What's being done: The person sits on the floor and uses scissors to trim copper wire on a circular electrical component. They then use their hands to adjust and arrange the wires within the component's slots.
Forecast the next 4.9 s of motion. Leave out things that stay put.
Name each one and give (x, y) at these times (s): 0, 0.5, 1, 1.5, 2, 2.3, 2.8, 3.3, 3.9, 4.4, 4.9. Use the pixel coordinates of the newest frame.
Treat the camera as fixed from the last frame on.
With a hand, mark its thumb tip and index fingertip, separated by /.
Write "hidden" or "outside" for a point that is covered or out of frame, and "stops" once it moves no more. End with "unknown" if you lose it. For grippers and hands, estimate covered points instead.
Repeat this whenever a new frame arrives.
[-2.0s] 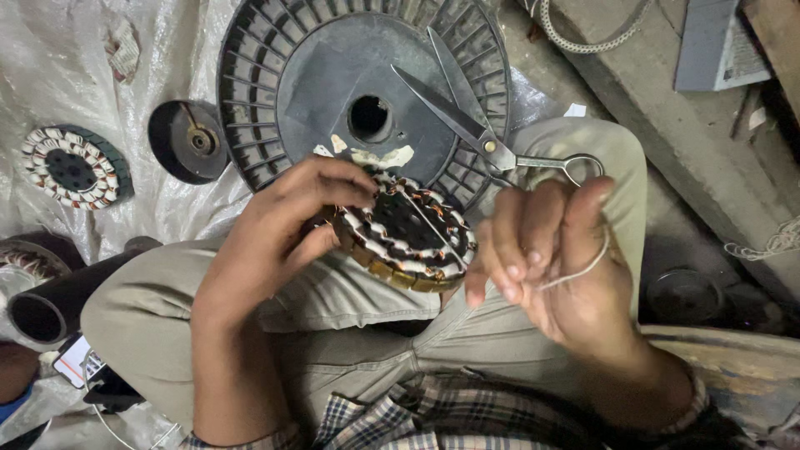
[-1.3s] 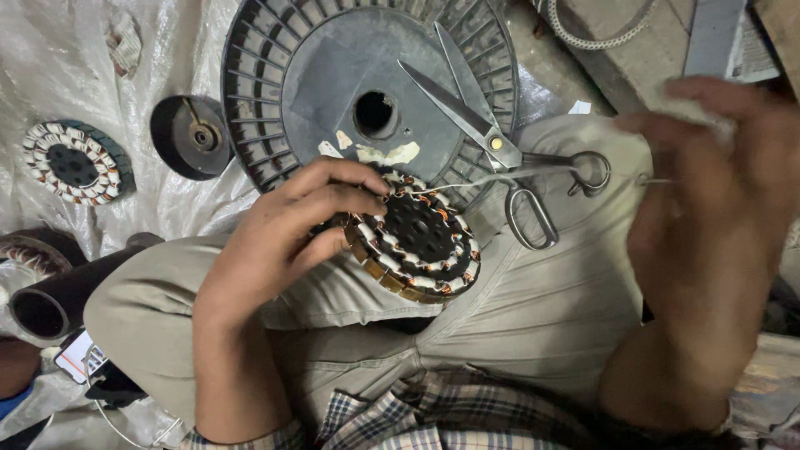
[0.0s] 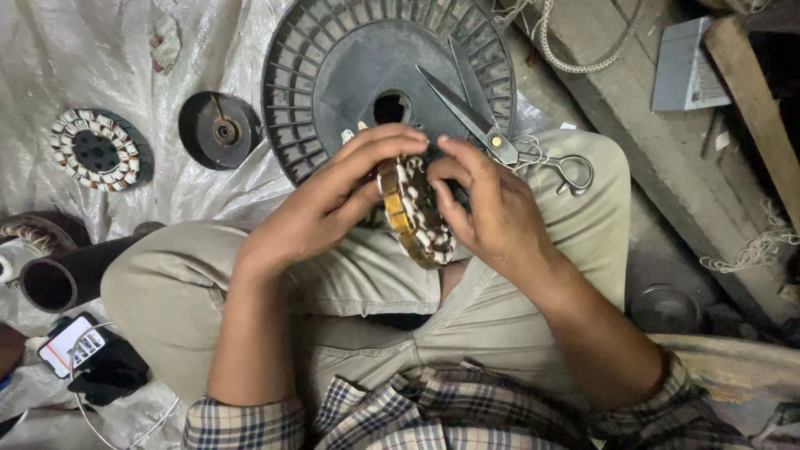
round stator with copper windings: (414, 210) (398, 193) (391, 182) (389, 183) (393, 183) (391, 184) (390, 182) (389, 181) (397, 179) (407, 186) (403, 192)
large metal scissors: (496, 141) (496, 141) (496, 141) (496, 141) (496, 141) (496, 141) (496, 141) (496, 141) (506, 157) (726, 290) (584, 266)
thin white string: (532, 155) (532, 155) (532, 155) (532, 155) (532, 155) (532, 155) (532, 155) (532, 155) (462, 176) (572, 246) (535, 237)
left hand: (386, 198)/(422, 149) (371, 159)/(401, 117) (302, 145)/(388, 110) (302, 153)/(383, 113) (312, 159)/(390, 115) (296, 155)/(380, 112) (296, 154)/(381, 110) (298, 154)/(381, 110) (344, 163)/(381, 101) (393, 152)/(388, 108) (382, 159)/(383, 111)
right hand: (437, 189)/(448, 141) (433, 191)/(449, 128) (433, 185)/(437, 172) (431, 178)/(436, 168) (430, 175)/(430, 165) (442, 175)/(447, 168) (430, 177)/(436, 161) (433, 172)/(430, 143) (490, 164)/(521, 126) (743, 295)/(711, 303) unknown

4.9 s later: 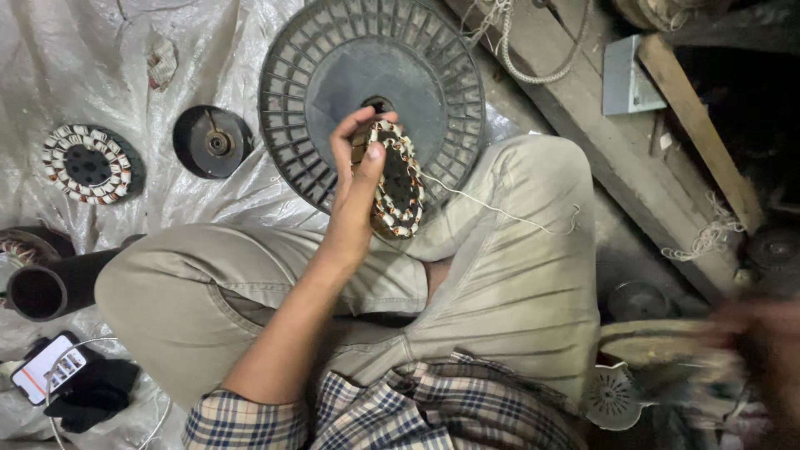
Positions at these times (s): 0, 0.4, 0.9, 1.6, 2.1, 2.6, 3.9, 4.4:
large metal scissors: (562, 245) (468, 236) (459, 234) (450, 234) (495, 204) (454, 234) (450, 226) (449, 225)
left hand: (372, 147)/(370, 111) (362, 137)/(374, 101) (355, 137)/(373, 100) (373, 137)/(378, 104) (354, 129)/(367, 103) (353, 130)/(366, 101) (359, 133)/(363, 104) (350, 132)/(362, 101)

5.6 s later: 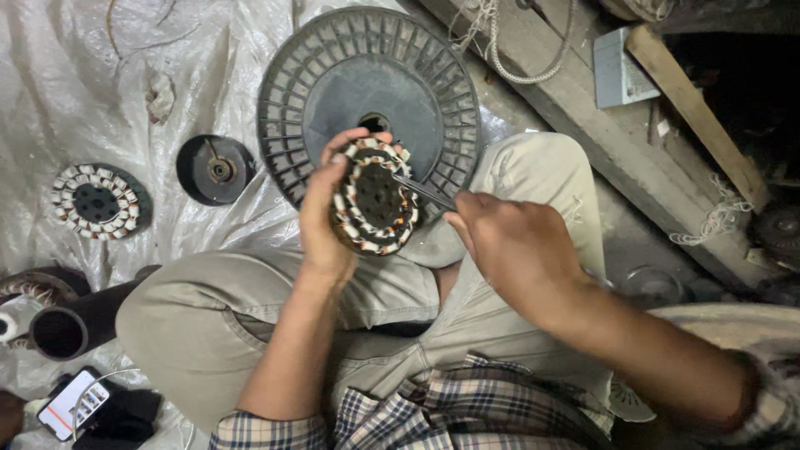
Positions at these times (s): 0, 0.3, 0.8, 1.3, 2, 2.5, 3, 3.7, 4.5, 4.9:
round stator with copper windings: (374, 196) (382, 196) (378, 196) (380, 197) (376, 200) (378, 201) (372, 207) (377, 205) (381, 194) (360, 171)
large metal scissors: (470, 210) (481, 213) (505, 200) (519, 182) (491, 102) (505, 144) (512, 184) (513, 189) (513, 216) (486, 140)
left hand: (335, 159)/(363, 130) (344, 159)/(363, 131) (347, 158)/(373, 133) (350, 156)/(378, 132) (353, 156)/(377, 133) (340, 157)/(375, 133) (329, 153)/(384, 139) (343, 155)/(390, 137) (340, 157)/(383, 118) (315, 139)/(330, 102)
right hand: (449, 222)/(472, 219) (462, 224)/(486, 224) (492, 212)/(448, 177) (511, 184)/(453, 158) (472, 157)/(431, 139) (484, 175)/(439, 164) (491, 184)/(458, 159) (518, 188)/(463, 170) (492, 236)/(461, 193) (455, 147)/(460, 82)

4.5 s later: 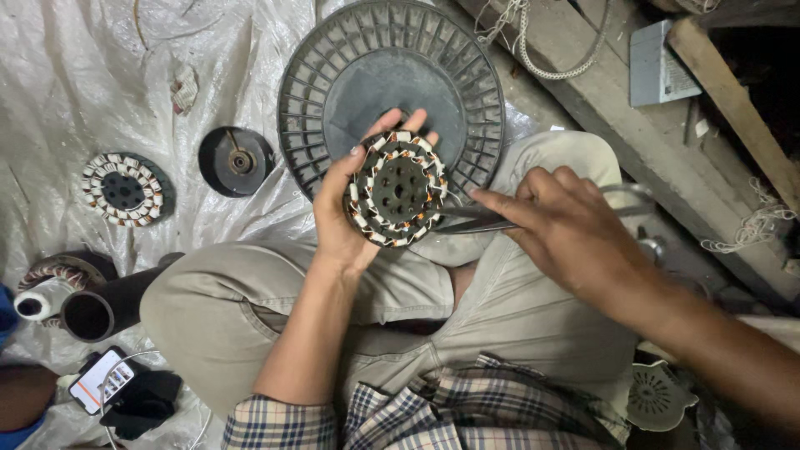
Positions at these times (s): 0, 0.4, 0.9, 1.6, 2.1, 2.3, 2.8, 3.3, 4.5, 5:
round stator with copper windings: (396, 189) (375, 166) (397, 158) stops
large metal scissors: (531, 215) (506, 137) (449, 75) (462, 87) stops
left hand: (354, 152)/(399, 113) (330, 133)/(346, 96) (287, 170)/(312, 113) (352, 165)/(352, 160) (402, 210)/(391, 206) (403, 218)/(386, 206) (372, 197)/(368, 198) (398, 196)/(379, 186) (504, 235)/(486, 221) (247, 185)/(152, 192)
right hand: (507, 235)/(478, 191) (472, 143)/(480, 76) (418, 113)/(411, 70) (405, 211)/(403, 202) (428, 181)/(425, 174) (425, 181)/(422, 174) (479, 152)/(471, 135) (423, 190)/(417, 170) (426, 212)/(412, 197) (430, 172)/(420, 167)

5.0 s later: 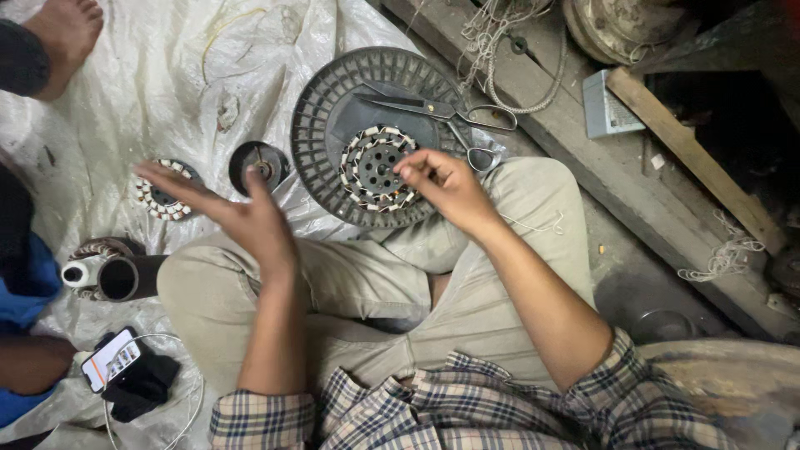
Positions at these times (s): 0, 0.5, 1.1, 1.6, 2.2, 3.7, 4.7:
left hand: (259, 165)/(191, 159) (472, 257)/(485, 248) (394, 214)/(386, 207) (361, 198)/(353, 199) (387, 206)/(380, 198) (391, 207)/(383, 194) (383, 201)/(377, 194)
right hand: (404, 176)/(398, 174) (402, 175)/(397, 169) (399, 190)/(394, 181) (391, 207)/(389, 197) (411, 170)/(411, 169) (407, 186)/(404, 181) (401, 197)/(407, 193)

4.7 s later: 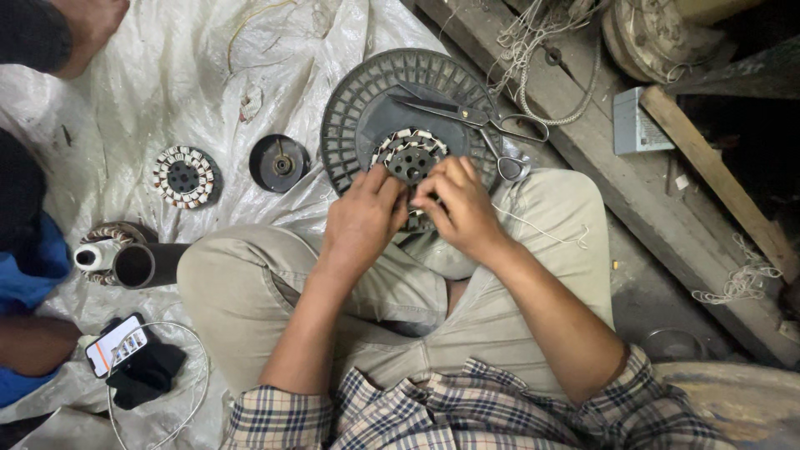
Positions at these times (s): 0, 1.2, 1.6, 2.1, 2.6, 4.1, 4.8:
left hand: (403, 200)/(398, 193) (401, 204)/(400, 178) (399, 201)/(391, 184) (404, 204)/(398, 196) (393, 193)/(389, 172) (407, 195)/(396, 183) (406, 194)/(395, 182)
right hand: (422, 197)/(428, 193) (416, 205)/(424, 195) (418, 208)/(421, 196) (423, 200)/(427, 199) (422, 203)/(422, 200) (421, 237)/(427, 218) (420, 207)/(425, 197)

